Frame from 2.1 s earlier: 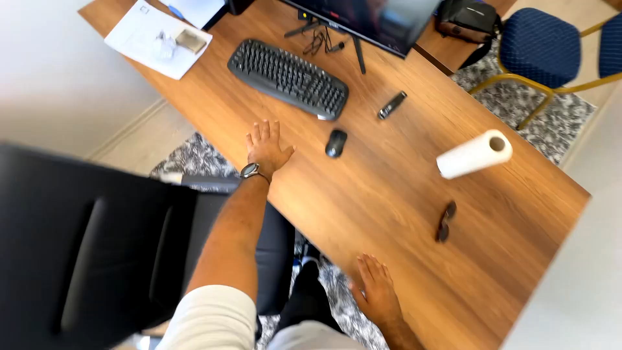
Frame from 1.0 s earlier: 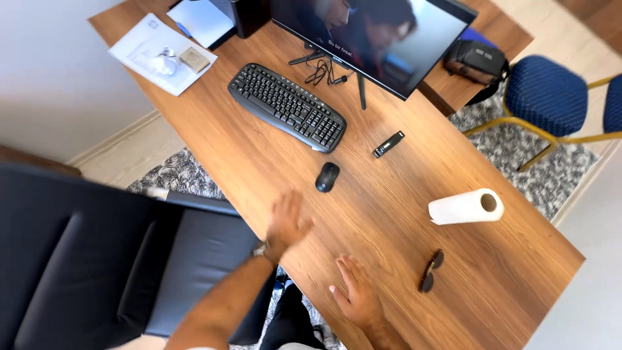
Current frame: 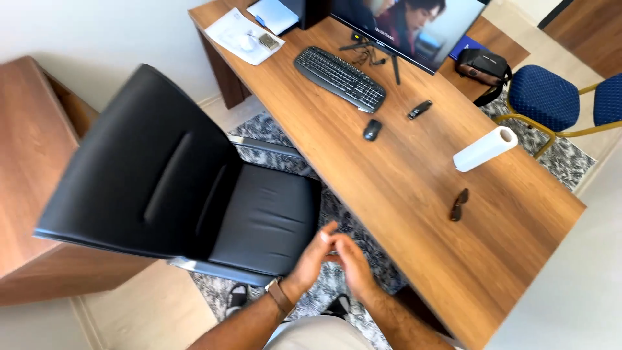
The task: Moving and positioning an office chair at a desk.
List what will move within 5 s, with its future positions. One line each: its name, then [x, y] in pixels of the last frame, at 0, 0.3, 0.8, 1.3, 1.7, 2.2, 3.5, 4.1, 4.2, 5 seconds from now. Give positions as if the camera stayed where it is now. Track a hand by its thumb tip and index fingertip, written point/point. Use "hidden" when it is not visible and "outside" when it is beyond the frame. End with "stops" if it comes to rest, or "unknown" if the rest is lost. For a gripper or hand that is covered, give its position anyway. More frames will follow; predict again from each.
black office chair: [199, 190] [199, 190] [199, 190] [195, 178] [206, 184] [244, 188] [319, 165] [331, 165] [331, 163] [327, 169]
left hand: [322, 235]/[333, 224] [322, 232]/[318, 217] [285, 248]/[276, 222] [157, 215]/[110, 198] [242, 240]/[191, 225] [256, 234]/[246, 227] [296, 184]/[276, 195] [279, 181]/[267, 186] [277, 181]/[265, 186] [273, 183]/[263, 187]
right hand: [340, 245]/[324, 239] [331, 245]/[320, 241] [306, 247]/[305, 224] [300, 253]/[297, 231] [285, 260]/[280, 231] [315, 270]/[304, 223] [344, 168]/[351, 157] [339, 172]/[351, 172] stops

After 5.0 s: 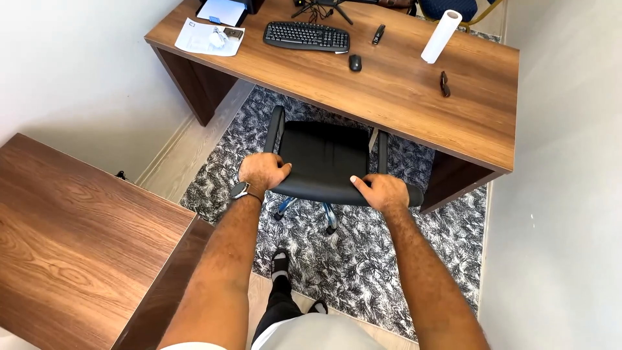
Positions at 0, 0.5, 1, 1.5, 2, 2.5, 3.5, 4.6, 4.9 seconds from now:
black office chair: [332, 170] [332, 171] [328, 174] [326, 186] [325, 217] [325, 225] [323, 225] stops
left hand: [289, 168]/[280, 169] [290, 167]/[280, 169] [298, 189]/[283, 176] [293, 223]/[285, 190] [300, 263]/[290, 227] [305, 232]/[286, 227] [295, 223]/[281, 220] [294, 218]/[280, 221] [292, 217]/[280, 220]
right hand: [352, 179]/[365, 185] [353, 179]/[366, 185] [349, 217]/[357, 187] [351, 232]/[358, 205] [359, 277]/[366, 243] [354, 248]/[367, 241] [358, 239]/[370, 237] stops

